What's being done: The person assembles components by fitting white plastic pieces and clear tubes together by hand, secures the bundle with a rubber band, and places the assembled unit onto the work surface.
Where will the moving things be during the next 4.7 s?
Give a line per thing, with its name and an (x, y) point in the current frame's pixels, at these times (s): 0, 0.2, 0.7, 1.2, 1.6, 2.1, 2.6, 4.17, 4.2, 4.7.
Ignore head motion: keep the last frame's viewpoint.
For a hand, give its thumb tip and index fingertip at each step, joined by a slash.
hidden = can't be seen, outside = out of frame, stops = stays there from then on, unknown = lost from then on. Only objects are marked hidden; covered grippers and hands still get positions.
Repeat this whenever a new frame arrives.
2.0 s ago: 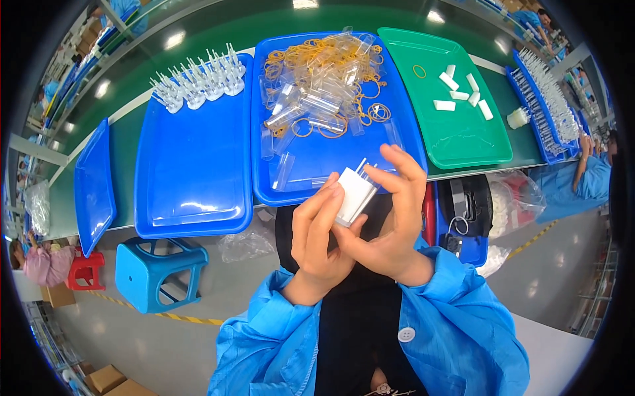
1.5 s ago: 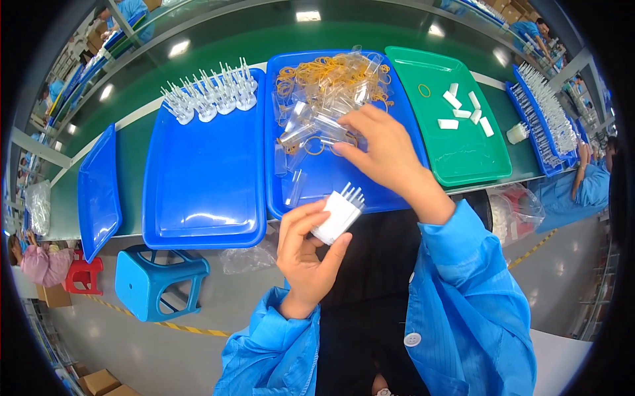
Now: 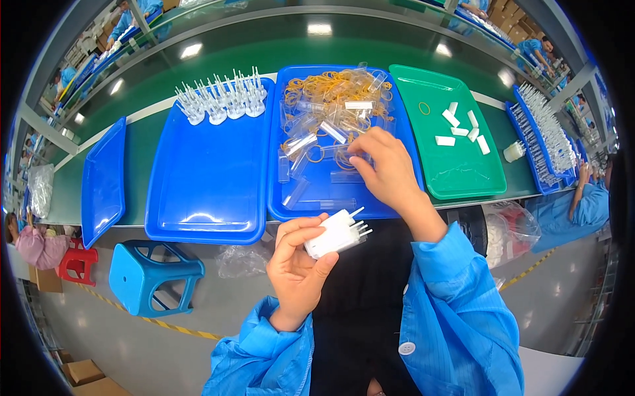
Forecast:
white pronged assembly with sleeves: (334, 234) (332, 232) (352, 223) (353, 229) (346, 228) (341, 232) (343, 232) (355, 223) (355, 222) (351, 219)
clear plastic tube: (359, 158) (386, 187) (396, 232) (394, 226) (392, 228) (379, 235) (383, 232) (384, 207) (382, 206) (359, 210)
left hand: (339, 254)/(322, 228) (338, 254)/(323, 231) (353, 242)/(346, 225) (364, 250)/(355, 228) (357, 246)/(350, 225) (354, 244)/(352, 223) (358, 247)/(356, 226) (352, 243)/(346, 222) (353, 241)/(344, 219) (358, 236)/(332, 214)
right hand: (357, 163)/(356, 156) (381, 194)/(378, 182) (406, 234)/(396, 221) (408, 232)/(398, 219) (403, 234)/(394, 218) (396, 233)/(397, 216) (389, 234)/(396, 216) (364, 234)/(389, 191) (353, 243)/(390, 186) (341, 237)/(368, 185)

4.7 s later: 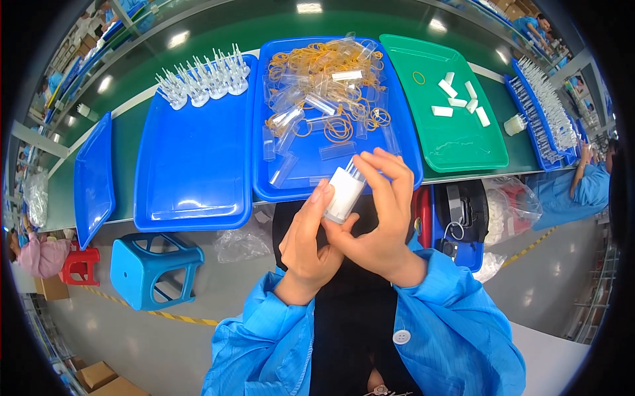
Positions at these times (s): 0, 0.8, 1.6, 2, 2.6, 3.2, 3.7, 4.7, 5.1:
white pronged assembly with sleeves: (343, 195) (300, 197) (305, 194) (298, 199) (321, 201) (319, 202) (321, 204) (326, 205) (328, 207)
clear plastic tube: (337, 150) (337, 150) (337, 150) (351, 139) (359, 195) (364, 218) (373, 185) (364, 194) (368, 192)
left hand: (352, 214)/(321, 191) (310, 205)/(278, 181) (324, 206)/(291, 182) (307, 221)/(277, 188) (331, 218)/(319, 197) (322, 211)/(311, 191) (328, 215)/(316, 192) (334, 216)/(324, 196) (334, 217)/(327, 199)
right hand: (334, 215)/(360, 158) (331, 188)/(342, 145) (311, 218)/(319, 165) (355, 157)/(353, 138) (360, 210)/(350, 184) (368, 223)/(358, 196) (387, 189)/(387, 172) (375, 195)/(375, 179) (375, 193)/(373, 177)

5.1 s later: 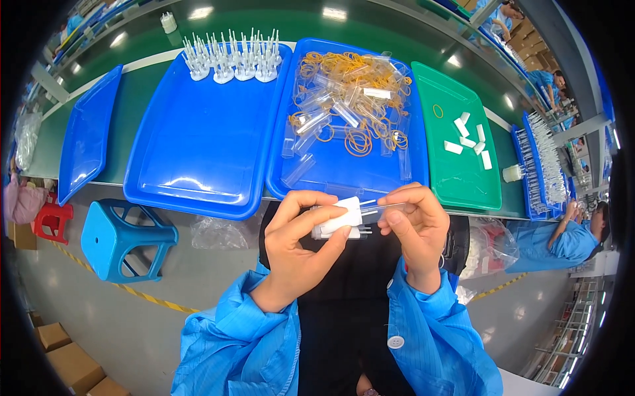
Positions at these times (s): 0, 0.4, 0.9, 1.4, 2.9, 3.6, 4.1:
white pronged assembly with sleeves: (339, 218) (353, 201) (348, 199) (243, 184) (326, 210) (337, 214) (341, 215)
clear plastic tube: (382, 211) (382, 188) (363, 191) hidden hidden hidden hidden
clear plastic tube: (299, 169) (299, 169) (299, 169) (298, 173) (377, 205) (384, 212) (382, 211)
left hand: (341, 228)/(340, 210) (349, 222)/(354, 195) (353, 225)/(316, 186) (242, 204)/(211, 173) (333, 221)/(324, 200) (346, 227)/(343, 208) (347, 229)/(346, 210)
right hand: (388, 213)/(389, 197) (341, 226)/(396, 169) (335, 222)/(376, 177) (317, 184)/(311, 162) (386, 215)/(385, 186) (386, 212)/(389, 200) (385, 213)/(391, 200)

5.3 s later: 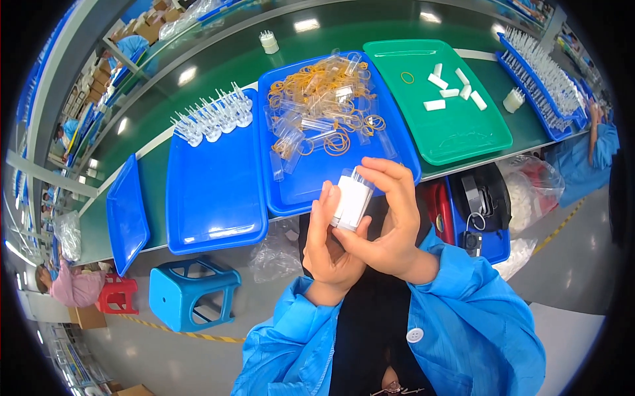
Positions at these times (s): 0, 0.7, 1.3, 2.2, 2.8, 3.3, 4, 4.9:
white pronged assembly with sleeves: (351, 202) (355, 203) (360, 136) (354, 120) (350, 117) (355, 138) (297, 105) (278, 104)
banded white bundle: (514, 100) (514, 100) (514, 100) (514, 100) (514, 100) (514, 103) (380, 31) (453, 13)
yellow rubber band: (407, 77) (407, 77) (407, 77) (407, 77) (384, 106) hidden hidden (361, 150)
left hand: (368, 220)/(312, 198) (367, 237)/(340, 175) (364, 205)/(333, 141) (336, 168)/(332, 139) (334, 171)/(336, 146) (330, 179)/(332, 153) (312, 158)/(306, 141) (303, 175)/(309, 136)
right hand: (342, 227)/(364, 170) (369, 236)/(359, 169) (368, 205)/(363, 140) (416, 96)/(417, 76) (399, 89)/(396, 93) (509, 100)/(523, 86) (377, 30)/(383, 11) (405, 138)/(372, 128)

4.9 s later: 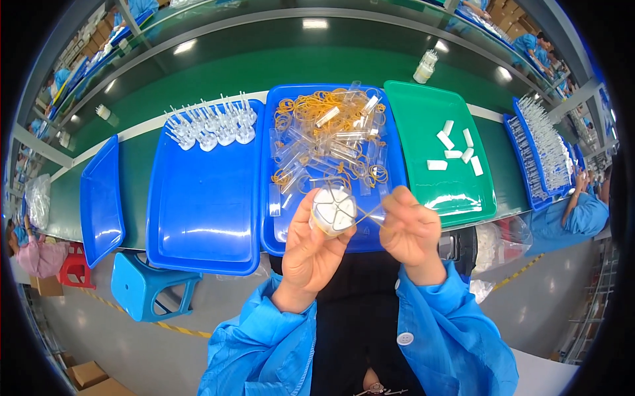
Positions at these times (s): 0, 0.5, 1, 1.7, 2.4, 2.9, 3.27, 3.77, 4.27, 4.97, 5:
white pronged assembly with sleeves: (333, 210) (380, 164) (443, 72) (443, 72) (490, 101) stops
white pronged base: (185, 139) (185, 139) (185, 139) (185, 139) (179, 179) (351, 225) (368, 230) (373, 239) (366, 240) (358, 233) (358, 234)
white plastic sleeve piece: (453, 154) (453, 154) (453, 154) (453, 154) (453, 154) (437, 167) (431, 180) (416, 209) (400, 217) (400, 224) (400, 222)
white plastic sleeve piece: (437, 164) (437, 164) (437, 164) (437, 164) (437, 164) (437, 164) (422, 167) (415, 219) (423, 210) (433, 198) (433, 198)
left hand: (312, 233)/(320, 187) (354, 225)/(356, 204) (316, 224)/(297, 197) (189, 172)/(174, 158) (186, 194)/(176, 177) (348, 246)/(330, 209) (361, 251)/(347, 214) (360, 261)/(354, 238) (358, 257)/(355, 236) (355, 252)/(344, 224) (355, 252)/(343, 224)
right hand: (411, 211)/(384, 195) (353, 227)/(355, 189) (441, 74)/(453, 72) (442, 81)/(443, 70) (442, 172)/(437, 155) (428, 173)/(428, 164) (422, 174)/(421, 160) (420, 210)/(422, 193) (406, 214)/(407, 197) (409, 221)/(419, 209) (408, 220)/(418, 207)

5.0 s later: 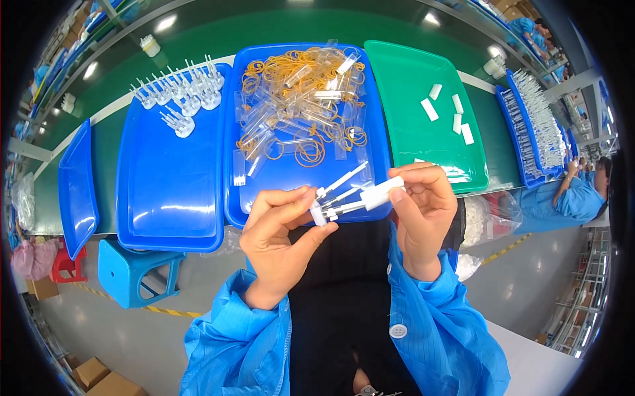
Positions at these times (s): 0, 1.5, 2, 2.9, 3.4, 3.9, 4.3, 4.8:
white pronged base: (330, 205) (332, 204) (346, 208) (337, 205) (339, 208) (334, 208) stops
white plastic sleeve piece: (382, 192) (344, 207) (356, 216) hidden hidden hidden hidden hidden
white plastic sleeve piece: (421, 161) (421, 161) (430, 156) (346, 204) (347, 210) hidden hidden hidden
white plastic sleeve piece: (430, 109) (430, 109) (430, 109) (430, 109) (429, 115) (375, 188) (347, 203) (347, 208)
left hand: (330, 226)/(315, 193) (334, 225)/(319, 191) (334, 229)/(329, 201) (333, 227)/(324, 200) (329, 229)/(325, 200) (330, 231)/(324, 210) (326, 229)/(319, 205) (324, 227)/(311, 194)
right hand: (392, 190)/(403, 175) (354, 220)/(353, 203) (429, 169)/(433, 158) (363, 213)/(371, 184) (431, 122)/(435, 115) (390, 183)/(396, 170) (366, 206)/(352, 182) (407, 207)/(394, 188)

